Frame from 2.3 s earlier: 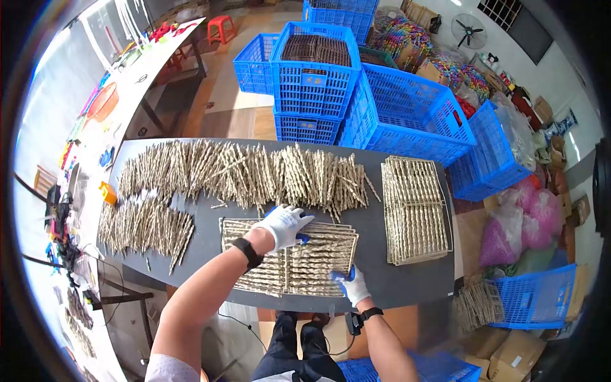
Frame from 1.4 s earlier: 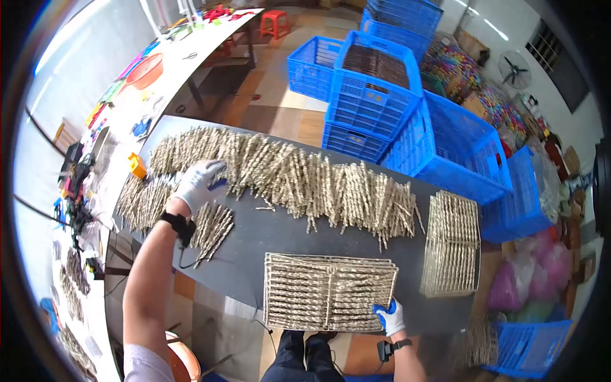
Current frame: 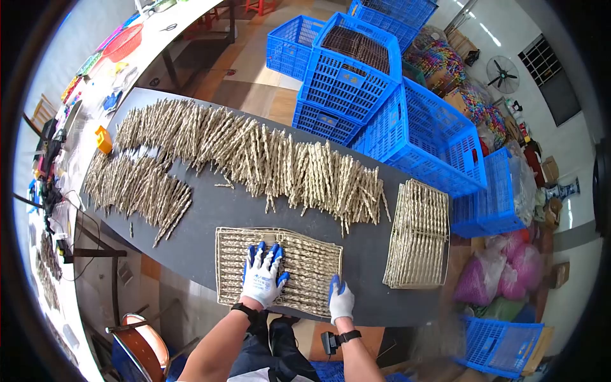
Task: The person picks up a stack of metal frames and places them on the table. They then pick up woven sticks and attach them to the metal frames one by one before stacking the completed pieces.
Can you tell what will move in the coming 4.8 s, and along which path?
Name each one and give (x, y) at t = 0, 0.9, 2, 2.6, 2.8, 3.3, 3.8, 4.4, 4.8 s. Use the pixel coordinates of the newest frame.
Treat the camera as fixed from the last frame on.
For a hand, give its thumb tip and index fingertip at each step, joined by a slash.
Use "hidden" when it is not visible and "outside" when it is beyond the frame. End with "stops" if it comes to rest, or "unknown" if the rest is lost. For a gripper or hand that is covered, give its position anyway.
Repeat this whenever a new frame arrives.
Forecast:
large bunch of woven sticks: (309, 277) (305, 267) (313, 266) (315, 265) (314, 264) (314, 263) (313, 259) (304, 254) (287, 250)
left hand: (286, 275)/(279, 250) (282, 273)/(280, 251) (234, 255)/(233, 251) (234, 264)/(236, 254) (231, 267)/(232, 257) (232, 268)/(234, 257) (235, 274)/(234, 258) (226, 284)/(226, 270) (216, 288)/(214, 277)
right hand: (334, 277)/(336, 284) (300, 298)/(294, 254) (303, 295)/(297, 250) (304, 293)/(299, 251) (304, 285)/(300, 250) (303, 279)/(297, 251) (301, 275)/(294, 237) (295, 256)/(295, 239) (279, 251)/(278, 245)

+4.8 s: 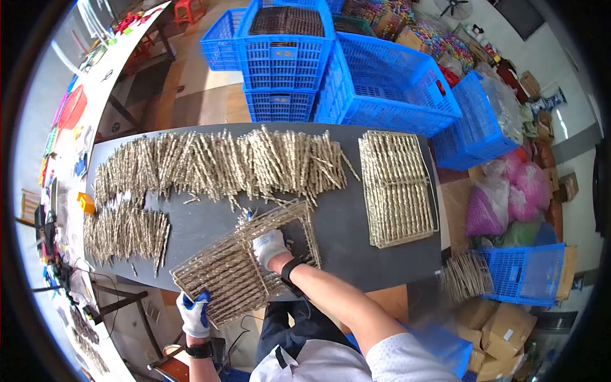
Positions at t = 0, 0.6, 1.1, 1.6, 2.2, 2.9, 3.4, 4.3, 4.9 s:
stack of wire frames with woven sticks: (248, 263) (207, 260) (178, 250) (161, 239) (158, 231) (153, 217) (143, 219) (131, 224) (133, 224)
large bunch of woven sticks: (263, 241) (204, 237) (174, 235) (146, 225) (105, 225) stops
small bunch of woven sticks: hidden hidden (140, 264) (140, 264) (140, 264) (203, 257) (225, 257) (226, 232) (223, 234)
left hand: (203, 295)/(200, 286) (164, 282)/(164, 274) (140, 259)/(142, 252) (123, 251)/(125, 244) (116, 247)/(122, 242) (109, 245)/(119, 237) (102, 250)/(112, 242) (97, 262)/(104, 252) (100, 262)/(107, 253)
right hand: (255, 244)/(254, 237) (212, 249)/(227, 231) (186, 241)/(208, 219) (160, 221)/(180, 208) (232, 277)/(244, 261) (226, 275)/(231, 269) (211, 281)/(211, 274) (227, 241)/(224, 235) (225, 258)/(223, 245)

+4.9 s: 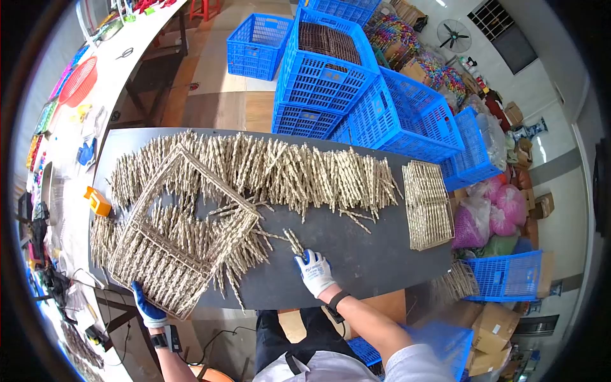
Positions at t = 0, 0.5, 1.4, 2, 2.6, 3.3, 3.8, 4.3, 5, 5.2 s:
stack of wire frames with woven sticks: (180, 235) (178, 233) (177, 231) (170, 234) (157, 244) (142, 256) (156, 258) (265, 260) (306, 250) (303, 252)
small bunch of woven sticks: (295, 244) (285, 223) (249, 239) hidden hidden hidden hidden hidden hidden hidden
pair of woven sticks: (357, 220) (357, 220) (357, 220) (353, 219) (220, 231) hidden hidden hidden hidden hidden
single woven stick: (236, 293) (236, 293) (236, 293) (236, 293) (236, 293) (230, 304) (221, 269) hidden hidden hidden
left hand: (132, 284)/(140, 270) (129, 286)/(137, 272) (131, 284)/(137, 270) (129, 298)/(132, 282) unknown
right hand: (300, 267)/(297, 255) (292, 244)/(292, 232) (250, 264)/(254, 247) (349, 232)/(356, 223) (217, 242)/(230, 230) (235, 318)/(248, 314) (220, 270)/(228, 262) (329, 298)/(303, 263) (348, 282)/(342, 268) (349, 286)/(344, 281)

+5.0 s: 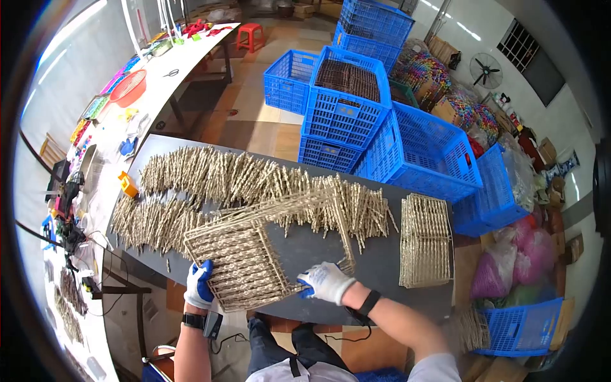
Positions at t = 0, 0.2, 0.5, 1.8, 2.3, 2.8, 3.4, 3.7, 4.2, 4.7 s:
stack of wire frames with woven sticks: (265, 251) (262, 252) (251, 249) (214, 241) (205, 244) (193, 243) (194, 242) (192, 244) (182, 242) (174, 239)
handful of woven sticks: hidden hidden hidden hidden hidden hidden hidden (227, 261) (225, 254) (240, 199)
left hand: (207, 263)/(211, 254) (204, 262)/(208, 252) (193, 258)/(198, 246) (166, 251)/(171, 246) (159, 258)/(164, 253) (151, 260)/(157, 255) stops
right hand: (303, 293)/(302, 280) (299, 296)/(300, 292) (285, 287)/(287, 283) (251, 277)/(252, 267) (247, 283)/(247, 273) (229, 267)/(223, 258) (227, 279)/(225, 257) (222, 276)/(221, 265) (215, 262)/(214, 251) (238, 165)/(233, 168)

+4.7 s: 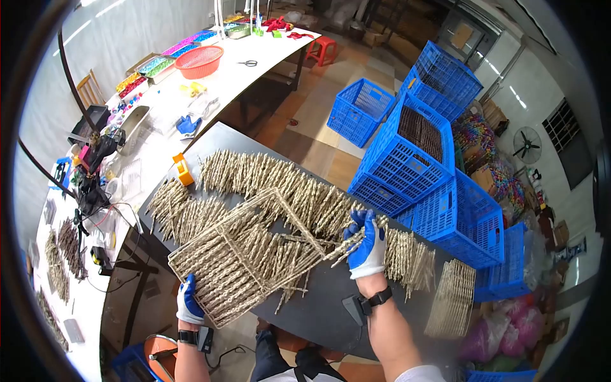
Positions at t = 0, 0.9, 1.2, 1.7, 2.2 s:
stack of wire frames with woven sticks: (243, 257) (213, 236) (204, 236) (199, 245) (195, 240)
handful of woven sticks: (349, 244) (290, 279) (284, 267) (288, 270) (288, 270)
left hand: (191, 276)/(195, 269) (168, 261)/(177, 254) (156, 262)/(166, 254) (153, 269)/(163, 262) (145, 269)/(157, 259)
right hand: (366, 216)/(357, 216) (283, 277)/(284, 272) (283, 252)/(285, 253) (301, 296)/(303, 290) (294, 304)/(296, 300)

